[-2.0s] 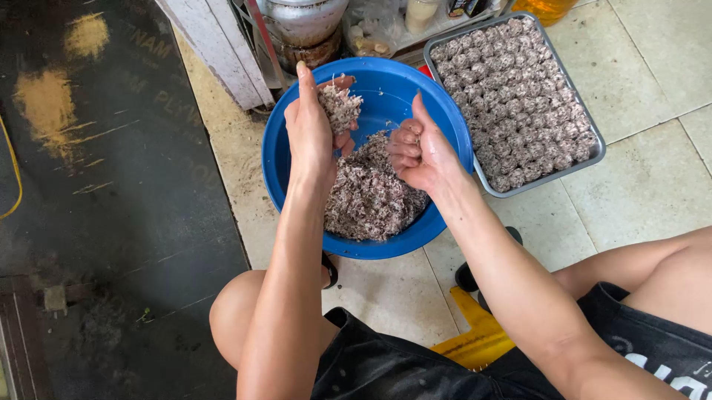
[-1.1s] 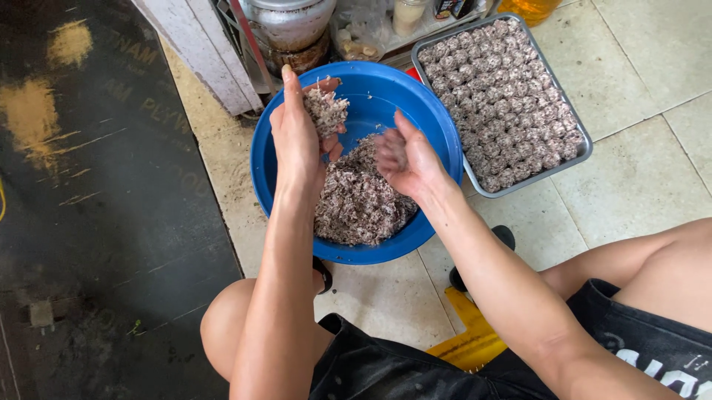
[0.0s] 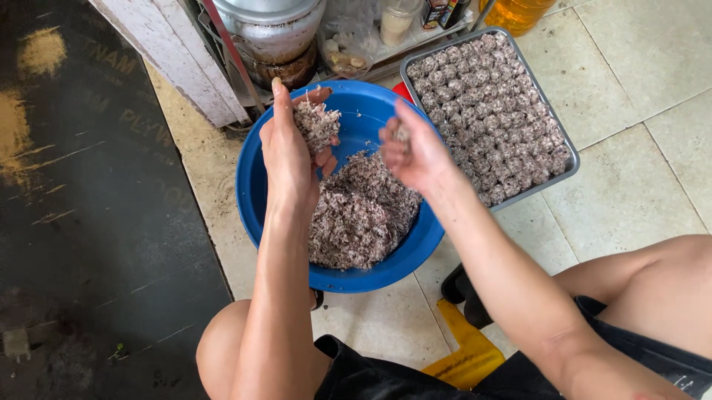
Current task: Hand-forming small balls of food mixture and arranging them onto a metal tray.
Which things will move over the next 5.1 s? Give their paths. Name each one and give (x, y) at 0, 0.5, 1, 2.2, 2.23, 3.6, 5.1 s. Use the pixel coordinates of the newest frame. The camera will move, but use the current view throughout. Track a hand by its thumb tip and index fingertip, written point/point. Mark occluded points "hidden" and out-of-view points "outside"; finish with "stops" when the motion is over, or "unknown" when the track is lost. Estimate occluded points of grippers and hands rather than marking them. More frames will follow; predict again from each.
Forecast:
lump of minced food mixture: (316, 126) (329, 117) (324, 114) (361, 127) (361, 127) (325, 129) (344, 154)
small ball of food mixture: (400, 133) (447, 71) hidden hidden hidden hidden hidden
small ball of food mixture: hidden hidden hidden hidden hidden (400, 168) (395, 143)
left hand: (272, 81)/(327, 94) (289, 73)/(341, 90) (282, 83)/(331, 85) (364, 134)/(359, 119) (363, 134)/(358, 120) (315, 101)/(323, 111) (351, 136)/(354, 131)
right hand: (399, 100)/(394, 122) (436, 54)/(436, 62) (438, 49)/(439, 42) (372, 91)/(349, 108) (374, 91)/(347, 106) (405, 129)/(399, 154) (370, 136)/(360, 120)

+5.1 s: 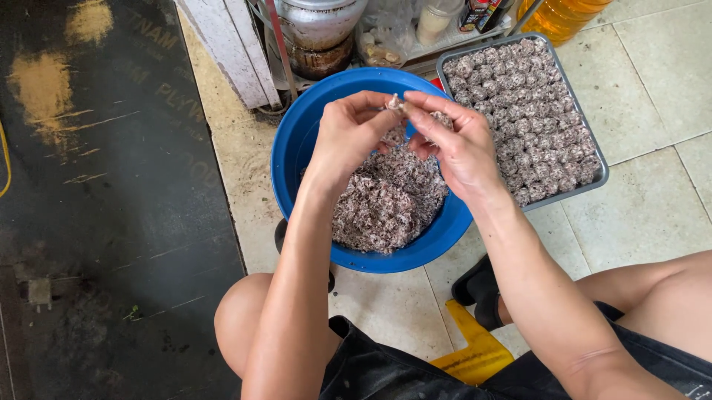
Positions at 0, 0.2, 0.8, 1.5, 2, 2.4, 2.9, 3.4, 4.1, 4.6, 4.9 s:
lump of minced food mixture: (389, 129) (390, 130) (392, 132) (388, 137) (385, 132) (386, 136) (402, 122) (393, 102) (316, 123) (281, 139) (285, 135)
small ball of food mixture: (441, 122) (442, 123) (443, 128) (440, 156) (430, 144) (430, 164) (510, 111) (486, 69) hidden hidden hidden
scooped handful of food mixture: hidden hidden hidden hidden hidden hidden hidden hidden hidden (333, 196) (346, 150)
left hand: (399, 111)/(401, 108) (402, 118)/(397, 110) (404, 121)/(403, 113) (387, 110)/(388, 104) (389, 115)/(387, 111) (390, 110)/(391, 104) (406, 99)/(402, 98) (393, 73)/(395, 82) (304, 88)/(320, 96) (265, 100)/(287, 112) (266, 97)/(289, 105)
right hand: (418, 113)/(408, 97) (417, 118)/(409, 105) (426, 123)/(420, 115) (430, 131)/(422, 124) (453, 104)/(420, 128) (436, 128)/(435, 152) (515, 80)/(510, 103) (475, 76)/(485, 57) (329, 210)/(326, 165) (335, 204)/(339, 185) (337, 157)/(323, 148)

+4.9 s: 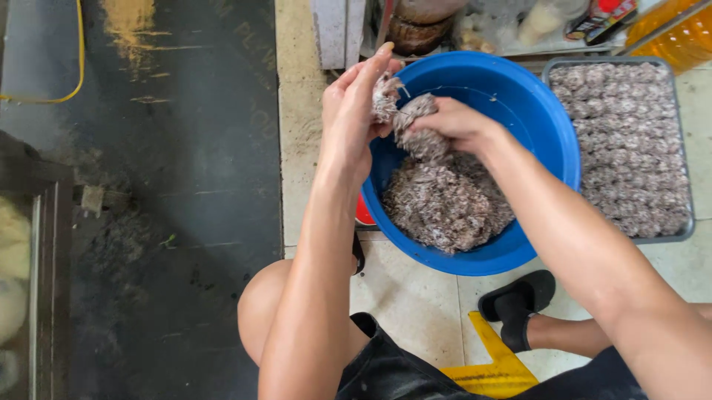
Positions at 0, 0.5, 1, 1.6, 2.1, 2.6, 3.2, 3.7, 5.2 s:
lump of minced food mixture: (384, 98) (477, 122) (477, 130) (511, 144) (514, 144) (481, 138) (500, 143) (472, 119) (463, 94)
small ball of food mixture: hidden hidden hidden hidden (557, 120) (578, 122) (569, 126) (565, 145) (595, 131)
left hand: (381, 52)/(396, 66) (444, 79)/(489, 85) (459, 85)/(495, 99) (491, 118)/(504, 110) (495, 111)/(509, 104) (468, 90)/(491, 99) (526, 138)/(522, 125) (481, 81)/(488, 83) (468, 45)/(479, 47)
right hand: (409, 134)/(396, 120) (525, 102)/(497, 82) (542, 142)/(530, 127) (519, 103)/(523, 120) (529, 105)/(521, 116) (611, 66)/(575, 105) (587, 82)/(546, 92) (568, 102)/(560, 130) (616, 96)/(588, 112)

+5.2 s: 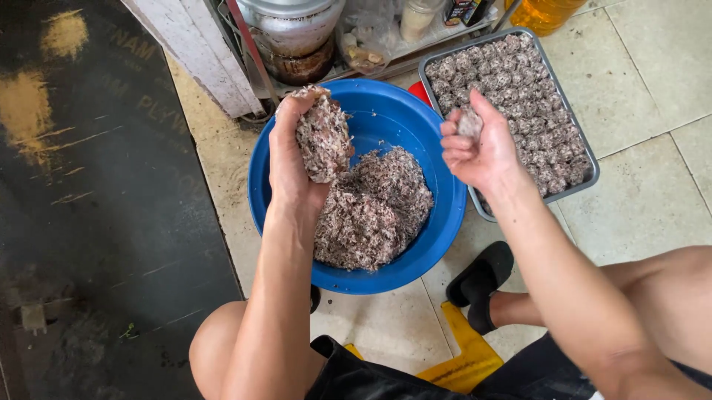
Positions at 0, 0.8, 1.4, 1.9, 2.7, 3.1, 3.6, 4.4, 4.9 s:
lump of minced food mixture: (322, 136) (324, 132) (322, 134) (320, 131) (339, 151) (340, 178) (345, 177) (341, 161) (332, 152)
small ball of food mixture: (469, 124) (468, 86) (461, 85) hidden hidden hidden hidden hidden hidden
left hand: (303, 96)/(322, 90) (306, 93)/(321, 91) (304, 96)/(320, 92) (299, 93)/(318, 90) (296, 97)/(337, 87) (311, 113)/(351, 117) (325, 110)/(362, 117) (329, 122)/(336, 112) (325, 116)/(330, 113)
right hand: (475, 90)/(457, 109) (452, 97)/(462, 75) (458, 95)/(459, 81) (475, 71)/(471, 60) (371, 118)/(364, 118) (313, 125)/(338, 133) (321, 119)/(350, 139) (346, 91)/(340, 113) (415, 85)/(415, 108)

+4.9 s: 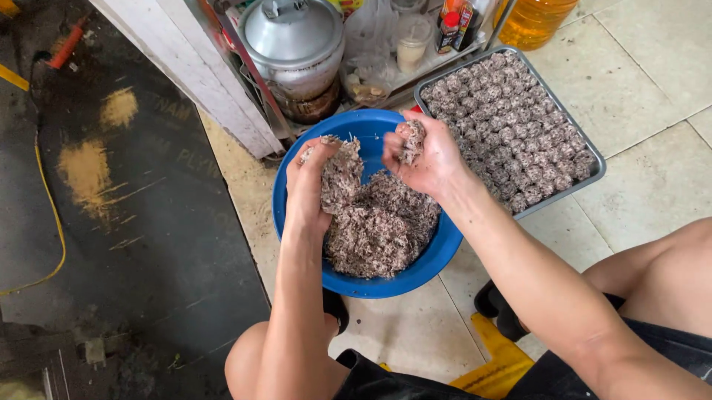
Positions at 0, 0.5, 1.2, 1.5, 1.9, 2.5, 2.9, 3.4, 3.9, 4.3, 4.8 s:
lump of minced food mixture: (339, 174) (339, 166) (340, 165) (345, 161) (343, 161) (346, 158) (345, 161) (373, 144) (360, 172) (366, 180) (356, 185)
small ball of food mixture: (411, 140) (399, 165) (398, 168) (416, 174) (448, 128) (469, 89) hidden hidden hidden hidden hidden
left hand: (330, 144)/(334, 142) (330, 139)/(332, 137) (331, 134)/(335, 131) (335, 129)/(340, 127) (334, 129)/(338, 126) (336, 122)/(344, 122) (319, 118)/(342, 128) (319, 136)/(341, 127) (315, 144)/(358, 145) (345, 154)/(371, 164) (331, 148)/(358, 153)
right hand: (408, 109)/(410, 129) (405, 128)/(390, 146) (407, 144)/(390, 150) (419, 137)/(413, 162) (463, 103)/(448, 113) (462, 103)/(465, 79) (460, 74)/(457, 65) (406, 120)/(368, 116) (333, 159)/(351, 147) (342, 154)/(361, 158) (388, 99)/(379, 128)

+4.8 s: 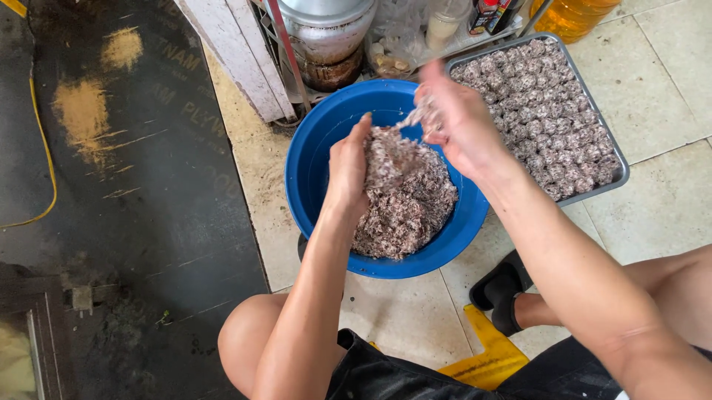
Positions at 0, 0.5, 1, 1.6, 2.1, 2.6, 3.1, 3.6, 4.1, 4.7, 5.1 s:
lump of minced food mixture: (386, 159) (364, 137) (362, 137) (364, 135) (363, 130) (373, 128) (382, 126) (385, 136) (385, 145) (370, 142) (369, 142)
small ball of food mixture: (429, 114) (435, 149) (432, 155) (432, 160) (490, 128) (499, 93) hidden hidden hidden hidden hidden
small ball of food mixture: hidden hidden hidden hidden hidden hidden hidden hidden (409, 119) (434, 129) (433, 147)
left hand: (366, 116)/(391, 126) (335, 98)/(367, 103) (333, 97)/(362, 101) (336, 95)/(364, 98) (337, 90)/(364, 94) (348, 88)/(376, 92) (360, 83)/(380, 89) (356, 105)/(377, 108) (359, 115)/(375, 109) (349, 109)/(369, 114) (349, 106)/(371, 110)
right hand: (438, 69)/(421, 100) (438, 106)/(434, 135) (446, 117)/(433, 140) (445, 128)/(427, 147) (505, 103)/(484, 116) (486, 105)/(489, 84) (478, 74)/(480, 71) (371, 97)/(383, 116) (378, 98)/(386, 121) (445, 93)/(429, 119) (435, 102)/(431, 133)

